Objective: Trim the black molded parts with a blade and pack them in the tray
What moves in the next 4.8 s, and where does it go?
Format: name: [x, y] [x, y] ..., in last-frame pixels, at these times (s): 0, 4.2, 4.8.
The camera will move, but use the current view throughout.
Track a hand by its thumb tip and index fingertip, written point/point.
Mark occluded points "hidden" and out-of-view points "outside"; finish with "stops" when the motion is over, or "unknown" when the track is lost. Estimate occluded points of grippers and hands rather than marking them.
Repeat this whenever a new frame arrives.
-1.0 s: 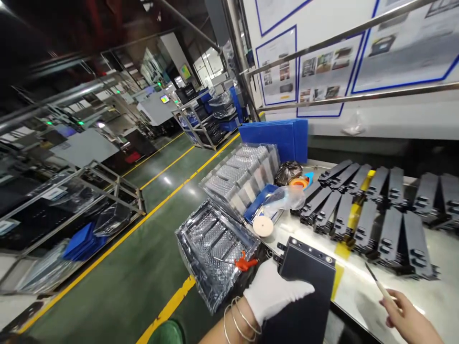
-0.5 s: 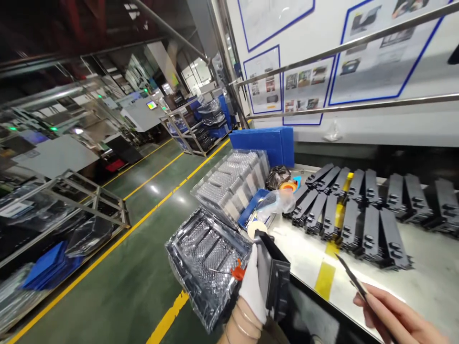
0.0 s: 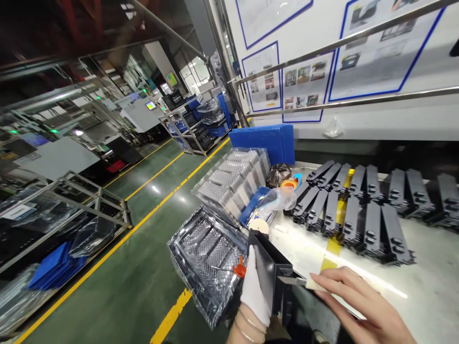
black molded plastic housing: [273, 277] [303, 313] [298, 314]
trimming knife with cream handle: [313, 285] [321, 292] [314, 293]
left hand: [258, 239]/[278, 244] [298, 266]/[312, 266] [284, 266]/[309, 288]
right hand: [329, 288]/[313, 275] [342, 308]/[324, 296] [339, 309]/[319, 299]

